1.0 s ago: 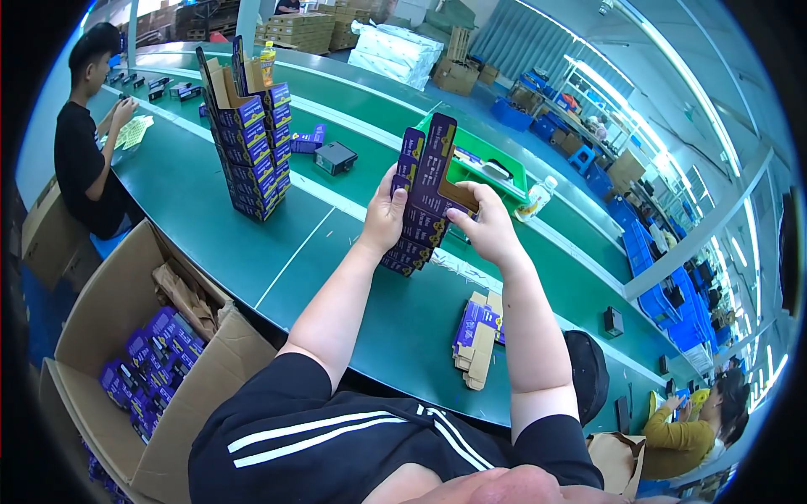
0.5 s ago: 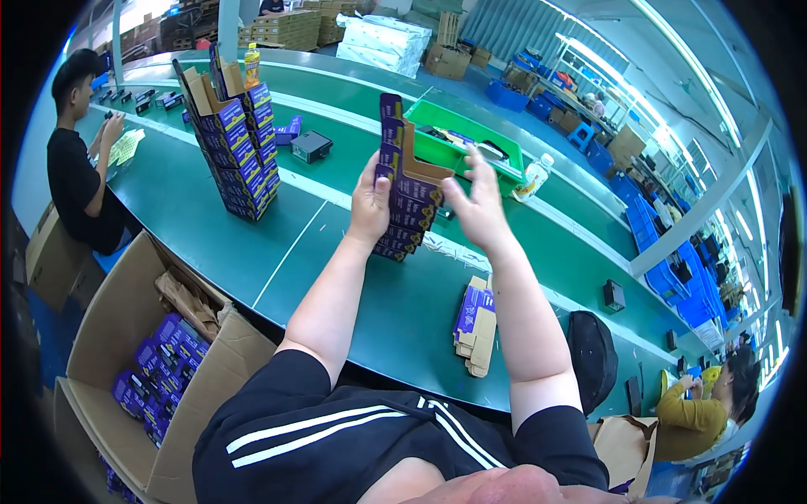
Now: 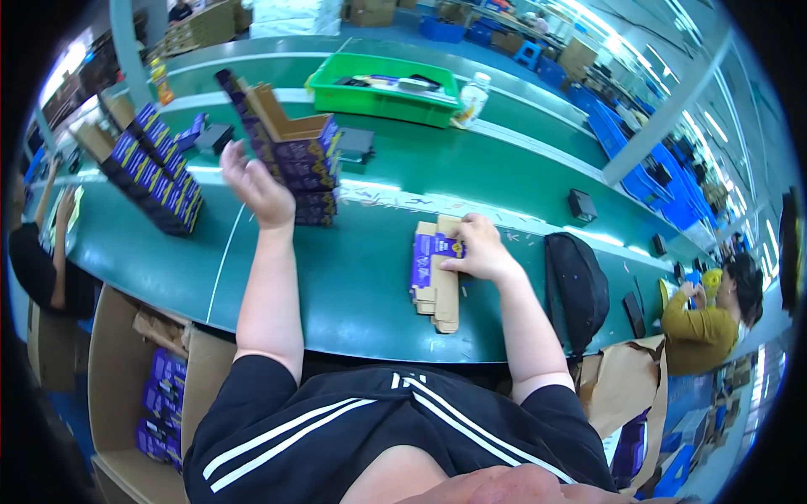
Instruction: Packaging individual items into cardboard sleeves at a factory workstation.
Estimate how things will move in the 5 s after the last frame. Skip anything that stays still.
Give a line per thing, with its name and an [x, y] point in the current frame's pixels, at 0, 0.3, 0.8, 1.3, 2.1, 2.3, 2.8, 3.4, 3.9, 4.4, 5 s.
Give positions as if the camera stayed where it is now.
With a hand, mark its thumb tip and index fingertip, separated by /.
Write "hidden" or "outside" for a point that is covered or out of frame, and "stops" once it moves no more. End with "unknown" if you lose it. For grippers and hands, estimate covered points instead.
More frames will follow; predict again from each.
purple cardboard sleeve: [438, 257] [461, 222] [465, 206] [444, 205] [434, 217] [436, 219] [442, 226] [438, 235] [434, 220] stops
left hand: [255, 161]/[237, 142] [418, 216]/[407, 186] [457, 212]/[451, 185] [439, 217]/[435, 180] [423, 206]/[422, 203] [428, 210]/[426, 207] [430, 215]/[425, 203] [432, 226]/[431, 214] [422, 210]/[427, 203] [419, 205]/[423, 203] [434, 224]/[437, 213]
right hand: [447, 257]/[457, 237] [467, 235]/[481, 216] [475, 221]/[487, 203] [462, 217]/[463, 196] [451, 222]/[449, 217] [453, 221]/[454, 216] [463, 218]/[458, 214] [458, 226]/[454, 215] [450, 237]/[447, 209] [448, 232]/[455, 200] [449, 226]/[449, 208]

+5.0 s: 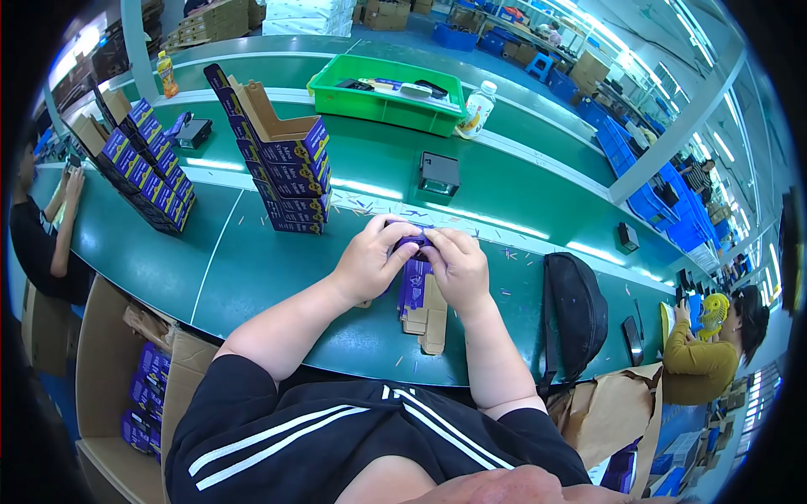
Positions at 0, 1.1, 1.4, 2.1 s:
purple cardboard sleeve: [411, 243] [414, 239] [412, 252] [454, 176]
flat purple cardboard sleeve: [422, 291] [422, 291] [422, 291] [441, 266]
left hand: [409, 248]/[415, 235] [413, 254]/[417, 241] [396, 229]/[402, 220] [400, 221]/[400, 214]
right hand: [428, 250]/[428, 230] [433, 247]/[437, 240] [440, 246]/[442, 240] [452, 268]/[464, 250]

